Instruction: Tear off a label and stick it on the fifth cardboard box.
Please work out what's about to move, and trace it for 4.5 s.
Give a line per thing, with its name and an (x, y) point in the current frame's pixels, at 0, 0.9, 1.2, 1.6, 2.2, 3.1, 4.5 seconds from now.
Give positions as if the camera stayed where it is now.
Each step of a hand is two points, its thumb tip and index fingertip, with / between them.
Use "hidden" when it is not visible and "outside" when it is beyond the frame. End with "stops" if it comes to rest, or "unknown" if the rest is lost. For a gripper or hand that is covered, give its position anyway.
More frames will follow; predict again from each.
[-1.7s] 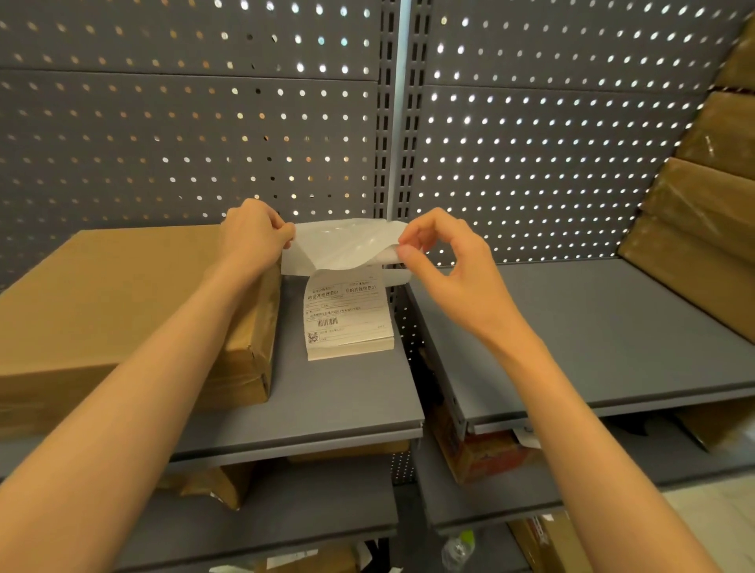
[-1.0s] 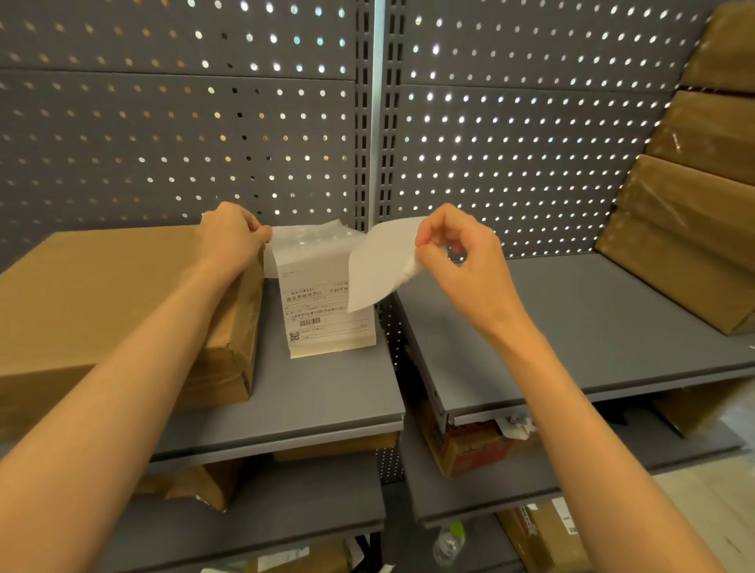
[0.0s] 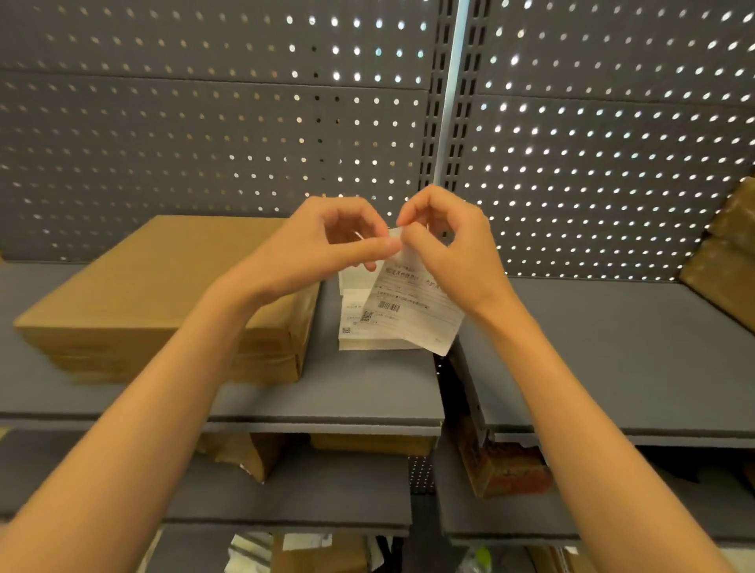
white printed shipping label: (413, 295) (226, 226) (189, 211) (198, 221) (219, 242) (215, 255) (213, 260)
left hand: (405, 250)/(394, 249) (166, 197)/(177, 202) (125, 195)/(140, 185) (146, 217)/(151, 198) (171, 232)/(184, 218) (171, 246)/(171, 225) (197, 250)/(218, 230)
right hand: (405, 227)/(399, 228) (258, 221)/(273, 211) (227, 208)/(224, 202) (233, 208)/(245, 197) (254, 230)/(254, 230) (245, 245)/(241, 245) (187, 240)/(208, 230)

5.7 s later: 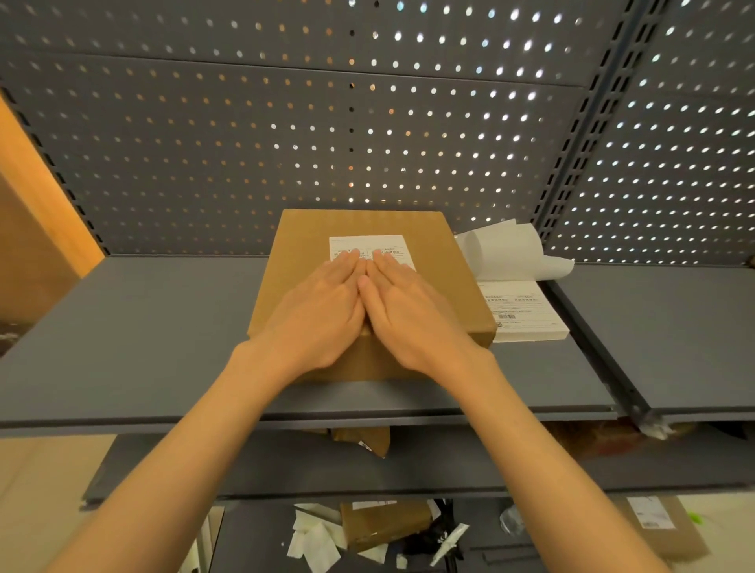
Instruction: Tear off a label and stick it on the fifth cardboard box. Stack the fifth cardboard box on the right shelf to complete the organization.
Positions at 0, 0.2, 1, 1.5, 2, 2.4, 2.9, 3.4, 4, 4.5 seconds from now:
white printed shipping label: (370, 258) (371, 259) (366, 259) (371, 261) (373, 261) (378, 235) (529, 167) outside outside outside
flat brown cardboard box: (370, 293) (370, 293) (370, 293) (370, 293) (367, 297) (367, 276) (491, 217) outside outside outside
left hand: (365, 286)/(370, 247) (359, 291)/(358, 256) (362, 257)/(358, 241) (315, 250)/(308, 242) (294, 288)/(298, 272) (280, 272)/(289, 240) (386, 213)/(406, 170) outside outside outside
right hand: (363, 283)/(363, 255) (369, 289)/(373, 261) (371, 253)/(370, 237) (411, 242)/(405, 234) (443, 292)/(454, 271) (459, 279)/(469, 250) (638, 241)/(646, 198) outside outside outside

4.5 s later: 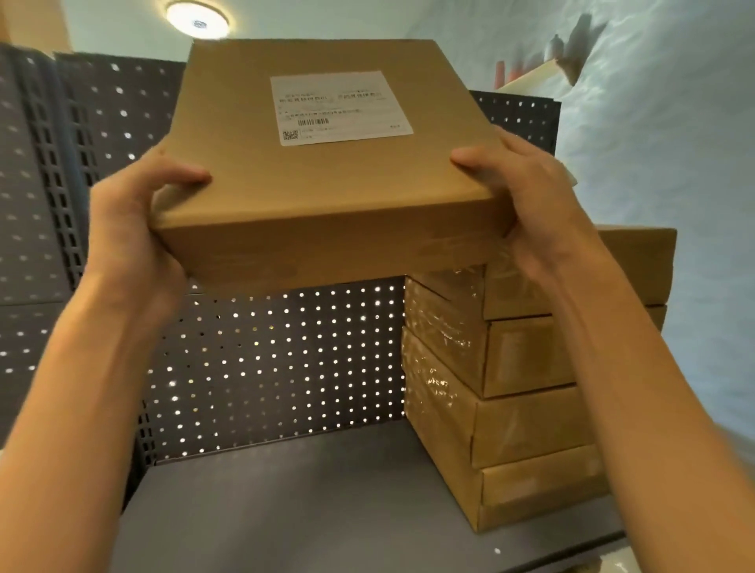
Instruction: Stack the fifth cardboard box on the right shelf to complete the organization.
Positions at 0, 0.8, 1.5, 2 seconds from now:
white printed shipping label: (340, 107) (567, 39) (623, 106) hidden
flat brown cardboard box: (330, 168) (531, 109) (601, 161) (594, 188)
left hand: (200, 166)/(217, 153) (434, 85)/(488, 76) (555, 109)/(561, 123) (550, 105)/(558, 136)
right hand: (447, 143)/(451, 126) (629, 74)/(613, 75) (681, 114)/(672, 126) (670, 131)/(659, 155)

